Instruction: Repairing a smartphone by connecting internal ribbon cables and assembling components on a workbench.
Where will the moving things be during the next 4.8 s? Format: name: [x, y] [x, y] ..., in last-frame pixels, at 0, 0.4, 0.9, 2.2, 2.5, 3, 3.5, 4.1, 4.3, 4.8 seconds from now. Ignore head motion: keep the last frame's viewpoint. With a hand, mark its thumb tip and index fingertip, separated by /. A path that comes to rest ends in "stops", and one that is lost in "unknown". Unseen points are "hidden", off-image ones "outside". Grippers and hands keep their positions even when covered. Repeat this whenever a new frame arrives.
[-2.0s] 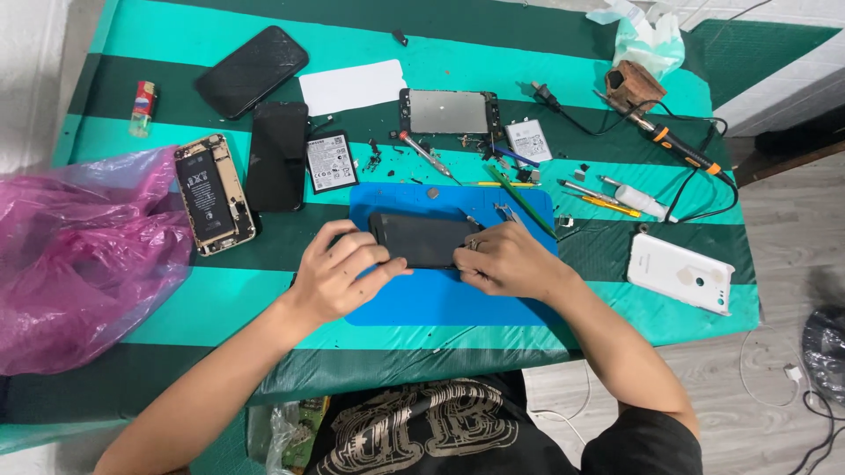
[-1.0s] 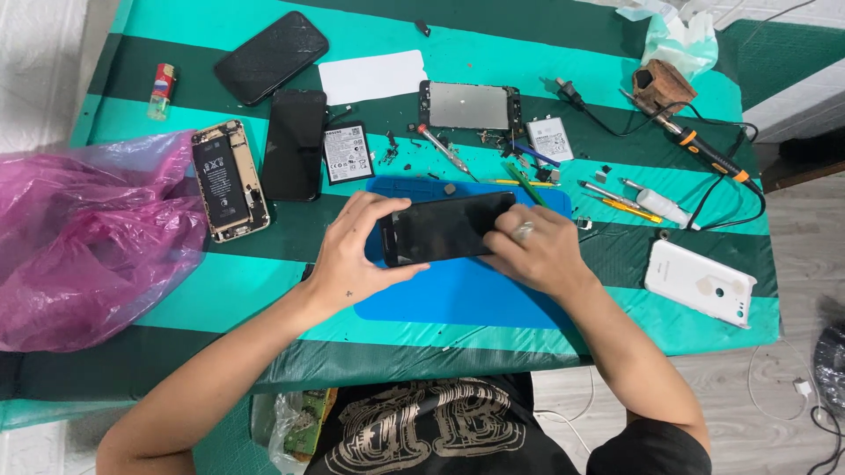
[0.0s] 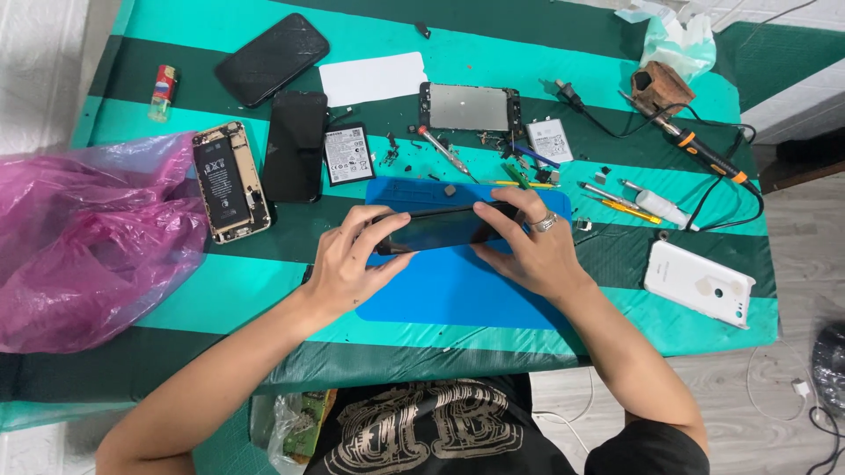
black smartphone under repair: [445, 228] [445, 224] [450, 216] [435, 210] [434, 213] [430, 207] [431, 205] [441, 228] stops
left hand: [405, 243]/[409, 218] [412, 242]/[397, 204] [407, 239]/[399, 200] [406, 245]/[374, 158] [411, 245]/[374, 150] [409, 240]/[368, 151] [406, 234]/[362, 151] [413, 248]/[386, 172] [413, 242]/[405, 190] [377, 217]/[401, 209]
right hand: [476, 235]/[474, 205] [477, 231]/[477, 197] [483, 222]/[480, 189] [469, 241]/[463, 208] [469, 243]/[460, 204] [475, 242]/[455, 210] [490, 240]/[464, 194] [509, 210]/[482, 201] [501, 216]/[480, 210] [497, 213]/[477, 210]

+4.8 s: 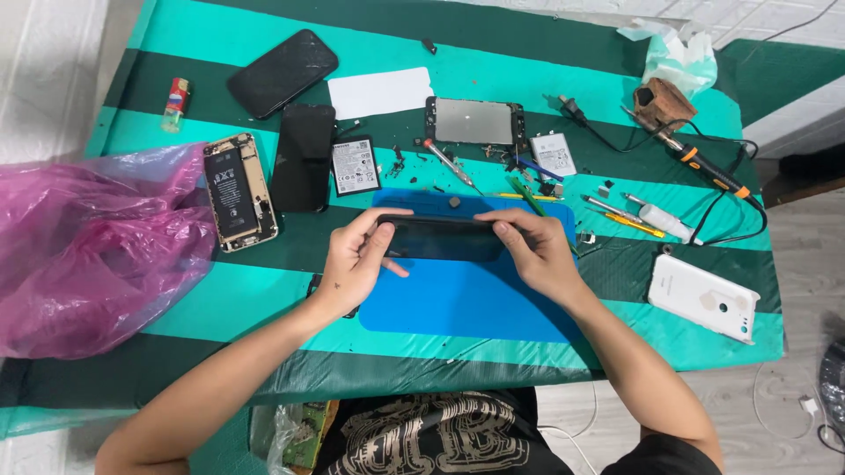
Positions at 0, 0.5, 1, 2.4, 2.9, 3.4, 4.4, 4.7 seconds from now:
black smartphone under repair: [445, 239] [431, 254] [486, 259] [481, 255] [478, 249] [456, 241] [471, 236] [478, 242]
left hand: [384, 228]/[407, 220] [400, 247]/[405, 233] [491, 259]/[495, 261] [465, 255]/[496, 242] [461, 251]/[487, 236] [423, 213]/[456, 208] [466, 236]/[468, 235] [466, 236]/[469, 240]
right hand: [502, 225]/[482, 222] [469, 259]/[457, 251] [487, 272]/[489, 252] [512, 254]/[506, 246] [499, 251]/[499, 234] [468, 261]/[457, 253] [483, 238]/[478, 234] [478, 242]/[471, 236]

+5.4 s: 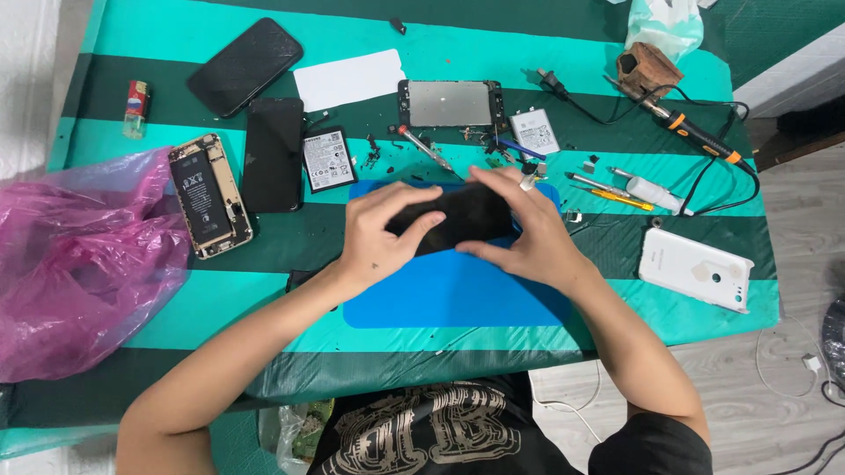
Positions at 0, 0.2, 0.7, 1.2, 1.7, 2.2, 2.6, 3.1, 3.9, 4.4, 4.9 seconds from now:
black smartphone under repair: [453, 218] [452, 229] [446, 244] [443, 246] [441, 246] [435, 246] stops
left hand: [445, 211]/[445, 196] [441, 213]/[446, 194] [430, 277]/[429, 224] [430, 275]/[432, 222] [429, 277]/[432, 237] [428, 272]/[429, 240] [428, 271]/[430, 239] [427, 274]/[430, 238] [424, 254]/[436, 239] [421, 252]/[431, 245] [416, 248]/[427, 241]
right hand: [459, 246]/[470, 171] [464, 270]/[462, 180] [454, 277]/[453, 215] [458, 267]/[457, 230] [453, 270]/[455, 240] [497, 213]/[523, 251] [461, 225]/[492, 268] [449, 287]/[482, 268] [432, 260]/[425, 236] [431, 259]/[419, 236] [436, 252]/[418, 238]

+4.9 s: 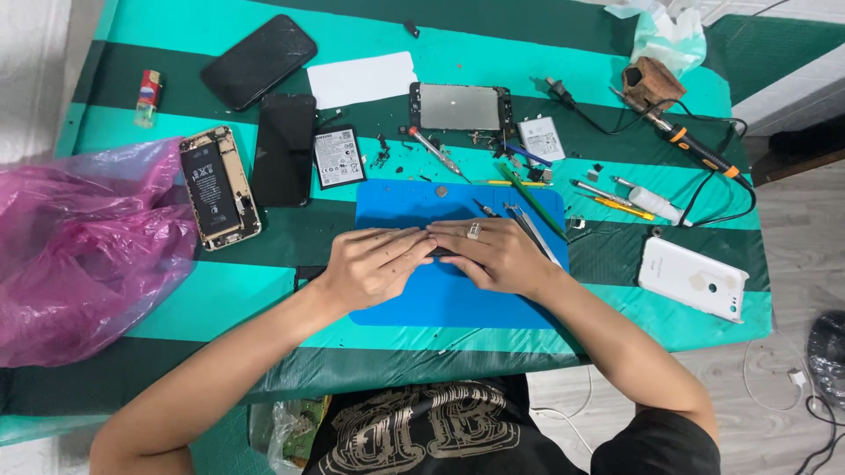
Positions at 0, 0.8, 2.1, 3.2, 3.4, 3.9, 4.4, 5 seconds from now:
black smartphone under repair: [437, 248] [439, 249] [431, 277] [434, 306] [434, 305] [434, 304] [432, 298] [433, 292]
left hand: [424, 248]/[436, 242] [429, 249]/[435, 241] [439, 298]/[441, 293] [450, 371]/[449, 346] [449, 372]/[447, 351] [438, 358]/[437, 338] [454, 362]/[450, 337] [416, 315]/[423, 297]
right hand: [445, 253]/[427, 239] [442, 250]/[424, 238] [447, 313]/[438, 304] [460, 358]/[442, 332] [451, 364]/[444, 336] [462, 356]/[447, 324] [450, 363]/[439, 327] [462, 301]/[442, 290]

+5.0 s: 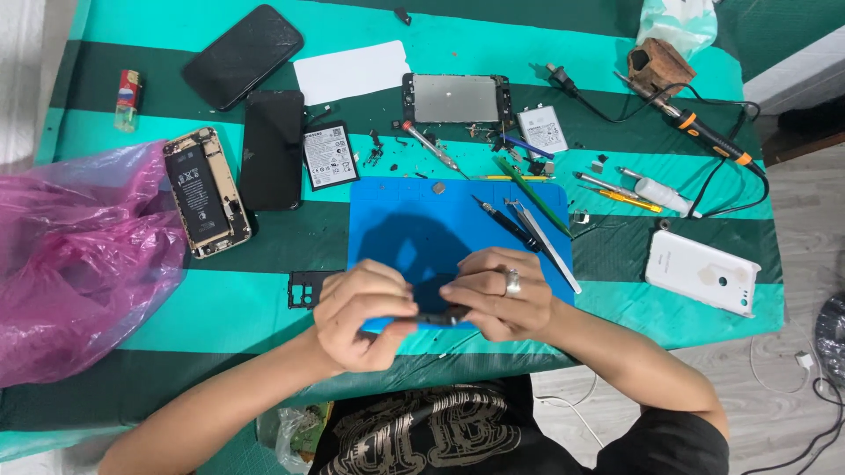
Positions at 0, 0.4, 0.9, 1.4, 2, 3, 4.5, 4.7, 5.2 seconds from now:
black smartphone under repair: [432, 301] [431, 288] [428, 257] [430, 259] [433, 268] stops
left hand: [414, 327]/[422, 306] [442, 304]/[443, 304] [411, 255]/[412, 253] [412, 262]/[425, 265] [416, 280]/[396, 292] [420, 295]/[405, 287] [403, 235]/[411, 235] stops
right hand: [463, 310]/[441, 297] [444, 299]/[436, 290] [448, 257]/[443, 256] [443, 267]/[440, 267] [419, 163]/[427, 169] [405, 144]/[411, 144] [448, 196]/[442, 189] [445, 213]/[443, 193] [449, 254]/[453, 229]

